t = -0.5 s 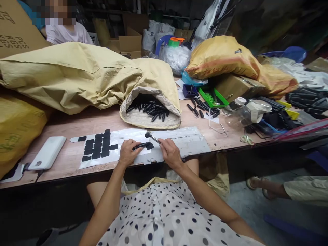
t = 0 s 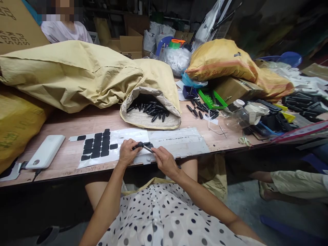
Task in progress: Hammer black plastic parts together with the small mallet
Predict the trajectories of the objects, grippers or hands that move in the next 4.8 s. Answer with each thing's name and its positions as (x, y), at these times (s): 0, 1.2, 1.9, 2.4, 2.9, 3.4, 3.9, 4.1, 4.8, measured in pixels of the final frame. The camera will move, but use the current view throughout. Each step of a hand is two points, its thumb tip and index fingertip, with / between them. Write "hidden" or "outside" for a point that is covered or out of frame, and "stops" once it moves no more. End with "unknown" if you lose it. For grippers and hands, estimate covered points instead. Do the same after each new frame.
small mallet: (155, 153) (164, 142) (164, 142) (164, 142) (164, 143) (164, 142) (157, 144) (153, 150) (156, 150)
black plastic part: (137, 146) (139, 142) (138, 173) hidden hidden hidden hidden hidden hidden
left hand: (140, 146)/(141, 145) (135, 141)/(133, 149) (139, 174)/(140, 177) (149, 136)/(147, 139) unknown
right hand: (155, 152)/(148, 148) (161, 141)/(158, 137) (161, 141)/(158, 137) (161, 141)/(158, 138) (161, 142)/(158, 138) (161, 141)/(158, 137) (158, 145)/(152, 139) (153, 151)/(146, 145) (157, 149)/(150, 143)

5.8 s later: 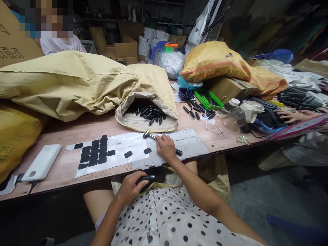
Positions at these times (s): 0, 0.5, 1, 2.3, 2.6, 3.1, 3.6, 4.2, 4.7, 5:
small mallet: (161, 143) (160, 142) (160, 143) (152, 155) (152, 155) (160, 144) stops
black plastic part: hidden hidden hidden (136, 150) (136, 150) (136, 151) (135, 148) (135, 158) hidden hidden
left hand: (145, 178)/(146, 176) (149, 182)/(151, 181) (145, 118)/(147, 114) (138, 151)/(138, 149) (138, 151)/(138, 150) (138, 152)/(137, 150) (133, 146)/(135, 153) (136, 157)/(138, 160) (141, 181)/(143, 180) (157, 164)/(159, 163)
right hand: (157, 142)/(154, 138) (157, 142)/(154, 138) (157, 143)/(154, 139) (152, 155)/(145, 150) (152, 156)/(145, 150) (157, 145)/(152, 140) (158, 143)/(154, 140) stops

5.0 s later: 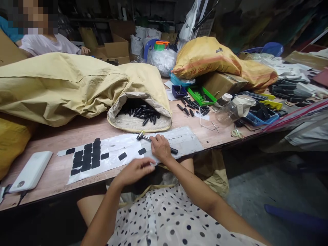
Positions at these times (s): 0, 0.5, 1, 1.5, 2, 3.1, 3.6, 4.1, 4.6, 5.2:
small mallet: (156, 143) (156, 144) (156, 143) (156, 143) (150, 145) (148, 148) (149, 148) (150, 146) (147, 151) (147, 153)
black plastic part: hidden (145, 121) (132, 138) (129, 146) (132, 147) stops
left hand: (152, 164)/(155, 163) (144, 123)/(144, 124) (132, 140)/(130, 141) (128, 146)/(128, 147) (131, 150)/(132, 147) (131, 149)/(132, 148) (130, 152)/(132, 147) (130, 154)/(132, 148) (132, 151)/(132, 148) (132, 150)/(133, 148)
right hand: (151, 142)/(149, 139) (151, 142)/(149, 140) (151, 142)/(149, 139) (152, 142)/(149, 139) (149, 146)/(144, 141) (147, 149)/(142, 144) (148, 148)/(143, 143) (149, 146)/(144, 141) (145, 152)/(139, 146) (148, 152)/(141, 147)

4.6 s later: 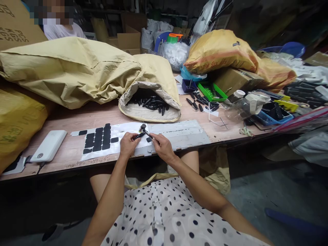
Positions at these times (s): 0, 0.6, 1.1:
small mallet: (154, 139) (154, 141) (165, 134)
right hand: (152, 140)/(147, 134) (155, 140)/(148, 135) (163, 132)/(159, 128)

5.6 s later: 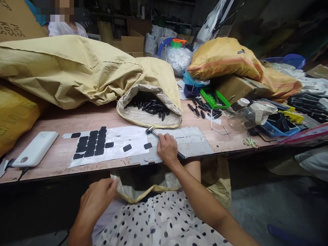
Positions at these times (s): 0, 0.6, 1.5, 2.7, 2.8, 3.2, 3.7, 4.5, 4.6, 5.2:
small mallet: (164, 141) (163, 142) (157, 150) (160, 136) (160, 136) (160, 136) (160, 137) (160, 137) (160, 136) (154, 139)
black plastic part: hidden hidden (138, 143) (136, 141) (134, 141) (146, 175) hidden hidden hidden hidden
black plastic part: hidden hidden hidden hidden hidden hidden hidden (144, 111) (140, 126) (136, 140)
left hand: (117, 176)/(109, 193) (154, 112)/(155, 111) (140, 144)/(140, 142) (137, 141)/(138, 143) (133, 141)/(136, 146) (148, 175)/(149, 174) (160, 150)/(161, 149) (142, 117)/(141, 114) (140, 127)/(139, 123) (138, 143)/(137, 141)
right hand: (159, 141)/(157, 135) (158, 141)/(156, 136) (155, 150)/(149, 144) (156, 134)/(153, 131) (156, 135)/(153, 132) (156, 135)/(154, 133) (156, 135)/(154, 134) (155, 135)/(154, 135) (155, 135)/(154, 134) (153, 139)/(149, 135)

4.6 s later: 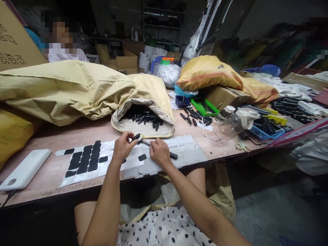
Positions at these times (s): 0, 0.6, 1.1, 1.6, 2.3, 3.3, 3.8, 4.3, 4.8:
small mallet: (156, 147) (149, 150) (146, 160) (150, 152) (155, 144) (154, 145) (154, 145) (155, 144) (149, 160)
black plastic part: (135, 138) (132, 153) (132, 154) (133, 154) (136, 171) hidden hidden hidden hidden
black plastic part: hidden hidden hidden hidden hidden (141, 118) (137, 120) (133, 155) (133, 154)
left hand: (135, 139)/(134, 135) (133, 155)/(133, 153) (133, 156)/(132, 156) (133, 156)/(133, 154) (137, 172)/(139, 170) (142, 120)/(140, 119) (137, 124)/(135, 124) (134, 156)/(133, 154) (135, 156)/(134, 155)
right hand: (151, 146)/(150, 145) (148, 150)/(144, 147) (144, 161)/(137, 154) (149, 152)/(143, 145) (150, 142)/(149, 139) (150, 143)/(148, 141) (150, 143)/(148, 141) (150, 141)/(146, 137) (146, 161)/(139, 152)

